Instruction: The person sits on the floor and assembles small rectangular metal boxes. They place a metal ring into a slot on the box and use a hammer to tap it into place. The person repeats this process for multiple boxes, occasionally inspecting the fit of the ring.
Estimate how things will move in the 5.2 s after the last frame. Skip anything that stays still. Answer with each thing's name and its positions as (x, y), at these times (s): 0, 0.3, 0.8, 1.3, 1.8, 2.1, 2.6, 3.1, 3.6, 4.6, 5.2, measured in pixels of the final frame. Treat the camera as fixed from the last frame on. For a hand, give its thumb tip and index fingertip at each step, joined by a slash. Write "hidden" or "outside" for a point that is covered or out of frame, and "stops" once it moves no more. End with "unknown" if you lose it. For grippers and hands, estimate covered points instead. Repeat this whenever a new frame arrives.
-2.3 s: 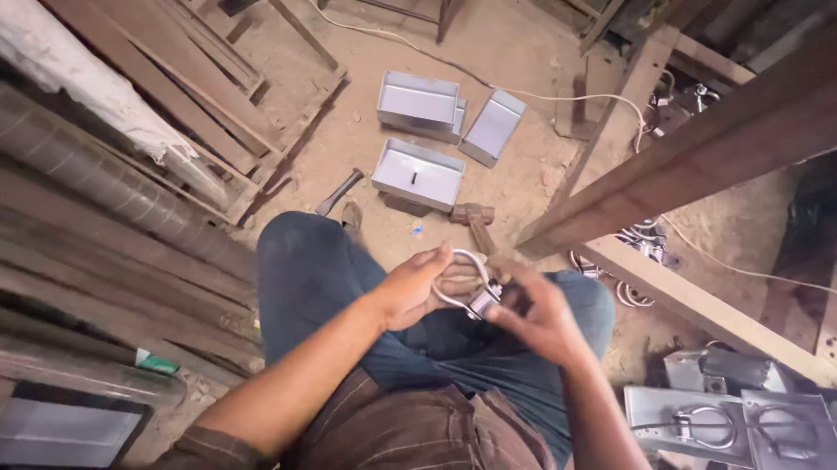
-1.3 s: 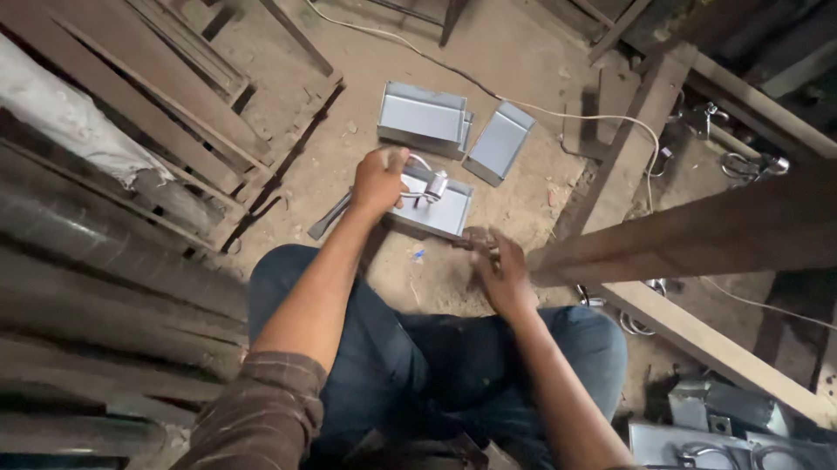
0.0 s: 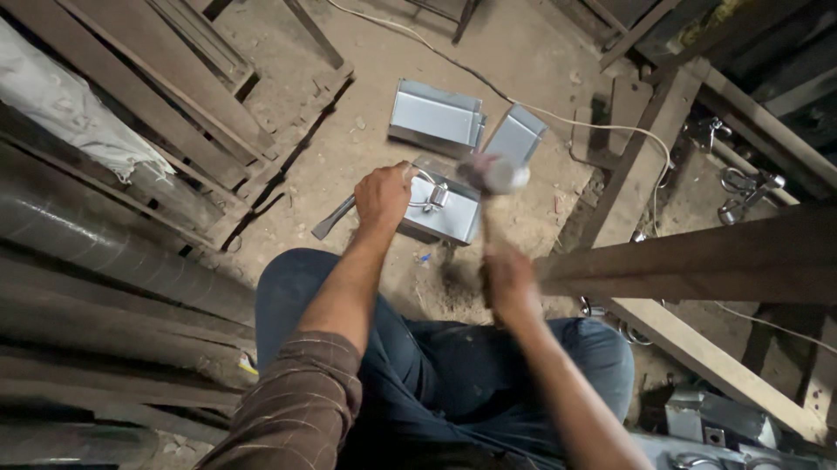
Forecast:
shiny metal ring latch: (428, 193) (423, 189) (425, 201) (427, 209) (434, 215) (439, 219) (431, 220) (435, 218) (435, 217) hidden (434, 182)
slotted rectangular metal box: (442, 210) (442, 210) (442, 210) (442, 210) (442, 205) (434, 216) (429, 212) (432, 210) (431, 209) (405, 199) (400, 188)
wooden-handled hammer: (492, 209) (465, 206) (462, 218) (455, 233) (529, 276) (521, 291) (517, 288) (498, 194) (478, 239) (469, 214) (496, 190)
left hand: (413, 173)/(406, 167) (407, 173)/(401, 172) (405, 169)/(397, 180) (412, 180)/(402, 189) (482, 227)/(438, 170) (474, 275)/(463, 217) (447, 262)/(439, 248) (447, 256)/(441, 253) (444, 256)/(441, 251) (368, 159)/(360, 186) (360, 149)/(357, 175)
right hand: (491, 245)/(487, 260) (472, 235)/(473, 259) (464, 245)/(471, 260) (462, 254)/(465, 264) (522, 305)/(516, 333) (515, 307)/(509, 333) (511, 305)/(506, 330) (507, 235)/(496, 254) (486, 255)/(480, 274) (481, 246)/(475, 266) (492, 235)/(485, 257)

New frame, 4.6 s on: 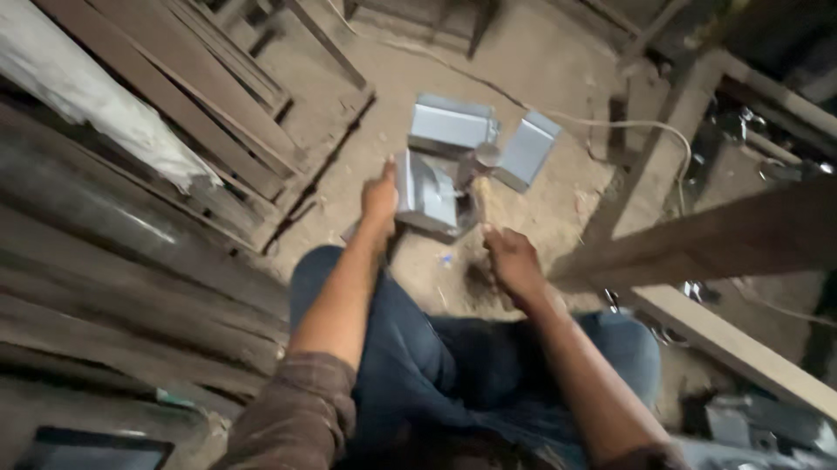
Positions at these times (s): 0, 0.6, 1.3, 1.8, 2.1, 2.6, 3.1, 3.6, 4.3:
shiny metal ring latch: hidden (453, 175) (461, 185) (459, 205) (456, 207) (455, 217) (456, 212) (458, 195) (480, 204)
slotted rectangular metal box: (426, 192) (420, 180) (428, 187) (457, 195) (455, 194) (451, 198) (451, 198) (455, 187) (450, 204)
wooden-handled hammer: (481, 196) (507, 171) (513, 271) (505, 280) (512, 286) (505, 291) (504, 292) (507, 293) (513, 292)
left hand: (391, 156)/(386, 183) (383, 147)/(382, 172) (421, 165)/(426, 166) (458, 232)/(462, 233) (455, 249)/(457, 235) (451, 220)/(454, 211) (448, 251)/(449, 236) (459, 235)/(458, 221) (423, 187)/(433, 185)
right hand: (495, 227)/(491, 247) (505, 215)/(500, 238) (502, 289)/(506, 306) (502, 292)/(500, 304) (516, 286)/(509, 296) (498, 313)/(511, 299) (499, 309)/(511, 303) (502, 304)/(510, 299) (506, 300)/(514, 291)

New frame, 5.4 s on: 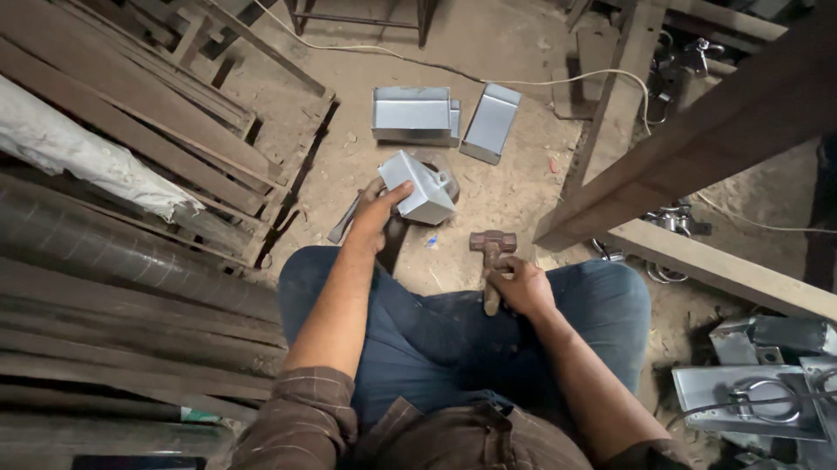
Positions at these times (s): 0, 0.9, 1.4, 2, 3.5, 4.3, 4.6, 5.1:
shiny metal ring latch: (442, 179) (432, 173) (456, 202) (454, 194) (449, 189) (475, 211) (458, 203) (456, 197)
slotted rectangular metal box: (417, 188) (426, 184) (448, 205) (446, 200) (435, 197) (462, 215) (448, 209) (446, 202)
wooden-handled hammer: (493, 260) (495, 263) (491, 264) (496, 260) (475, 198) (524, 255) (498, 268) (482, 272)
left hand: (407, 186)/(400, 175) (383, 183)/(392, 178) (422, 199)/(420, 183) (421, 194)/(418, 187) (409, 186)/(406, 192) (430, 196)/(433, 185) (425, 195)/(421, 189) (422, 193)/(416, 185)
right hand: (487, 273)/(498, 266) (482, 291)/(499, 287) (484, 285)/(501, 274) (488, 287)/(503, 283) (497, 272)/(497, 222) (523, 288)/(539, 256) (515, 298)/(524, 262) (504, 303)/(508, 296)

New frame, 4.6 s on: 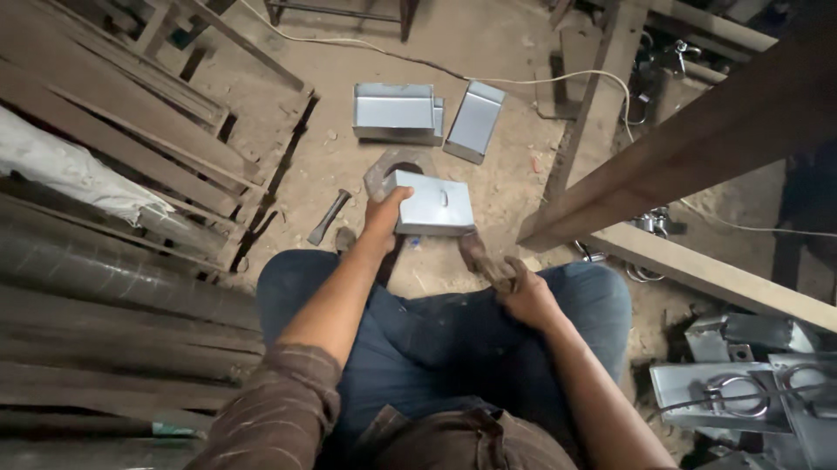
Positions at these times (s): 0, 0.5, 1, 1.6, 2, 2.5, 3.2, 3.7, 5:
shiny metal ring latch: (443, 198) (441, 193) (427, 158) (423, 164) (411, 178) (445, 194) (469, 181) (458, 189) (454, 200)
slotted rectangular metal box: (433, 205) (431, 198) (426, 162) (420, 172) (401, 188) (436, 200) (470, 190) (458, 203) (455, 214)
wooden-handled hammer: (484, 264) (468, 268) (462, 261) (464, 260) (464, 261) (465, 262) (480, 277) stops
left hand: (410, 191)/(406, 185) (407, 188)/(400, 180) (376, 174)/(389, 162) (374, 180)/(385, 169) (373, 183)/(376, 181) (406, 189)/(402, 182) (406, 194)/(430, 179) (395, 208)/(418, 197) (393, 228)/(416, 212)
right hand: (501, 293)/(509, 257) (490, 298)/(494, 291) (473, 277)/(470, 274) (479, 285)/(486, 275) (479, 288)/(485, 279) (480, 290)/(486, 281) (480, 220)/(496, 194) (469, 239)/(472, 227) (458, 246)/(452, 236)

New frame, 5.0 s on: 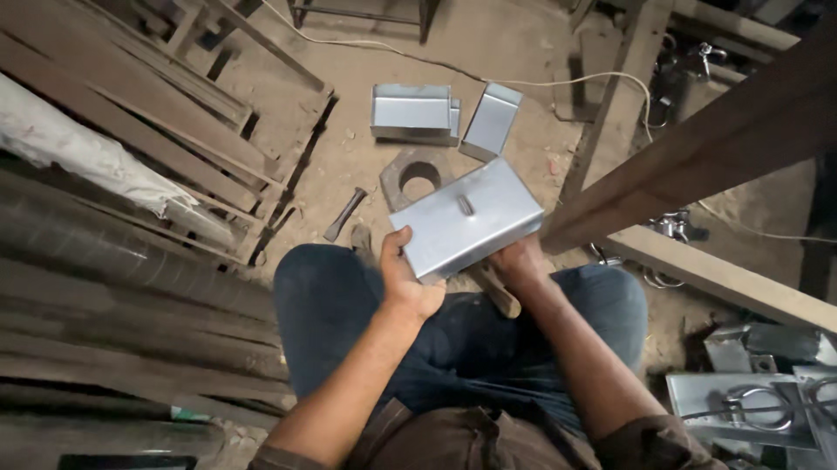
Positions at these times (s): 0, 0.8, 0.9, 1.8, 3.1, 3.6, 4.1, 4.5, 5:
shiny metal ring latch: (466, 205) (465, 205) (468, 206) hidden (485, 315) (465, 326) (478, 310) (476, 339) (488, 329)
slotted rectangular metal box: (467, 219) (467, 219) (468, 221) (449, 255) (465, 284) (463, 294) (475, 289) (473, 298) (466, 296)
left hand: (404, 232)/(427, 217) (403, 228)/(423, 217) (403, 229)/(422, 219) (405, 270)/(370, 223) (457, 245)/(462, 230) (464, 249)/(468, 238) (482, 251)/(487, 238) (488, 256)/(488, 244) (466, 252)/(475, 238)
right hand: (468, 252)/(463, 241) (470, 260)/(470, 253) (472, 259)/(470, 249) (471, 267)/(467, 254) (493, 294)/(504, 313) (486, 316)/(481, 324) (501, 310)/(496, 313) (497, 323)/(487, 322) (506, 312)/(494, 319)

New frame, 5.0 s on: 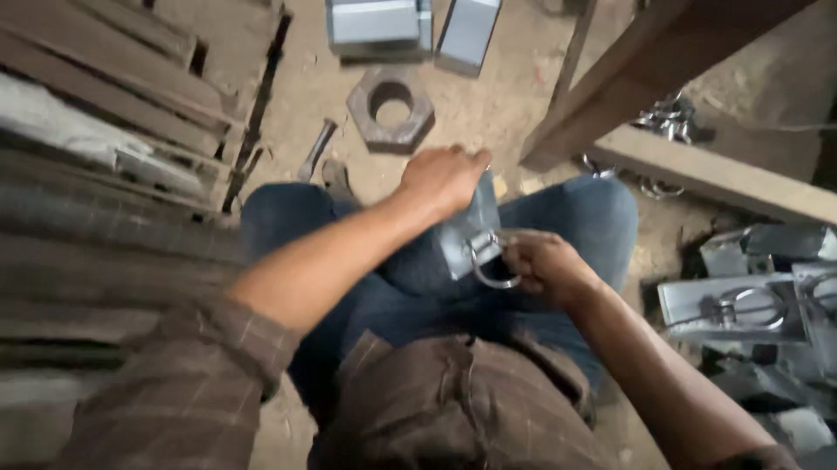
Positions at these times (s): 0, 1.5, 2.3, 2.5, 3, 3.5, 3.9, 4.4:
shiny metal ring latch: (492, 258) (513, 276) (518, 259) (524, 263) (522, 258) (528, 273) (721, 254) (642, 293)
slotted rectangular metal box: (468, 225) (505, 223) (512, 211) (514, 218) (515, 225) (508, 220) (471, 173) (397, 92)
left hand: (468, 175)/(478, 160) (502, 175)/(522, 143) (517, 174)/(534, 155) (517, 174)/(538, 153) (519, 171)/(539, 147) (503, 170)/(533, 139) (457, 124)/(477, 94) (347, 69)/(347, 24)
right hand: (512, 240)/(498, 248) (502, 233)/(516, 252) (516, 233)/(522, 256) (518, 234)/(523, 253) (534, 257)/(531, 260) (573, 251)/(566, 226) (765, 246)/(757, 224) (653, 277)/(652, 274)

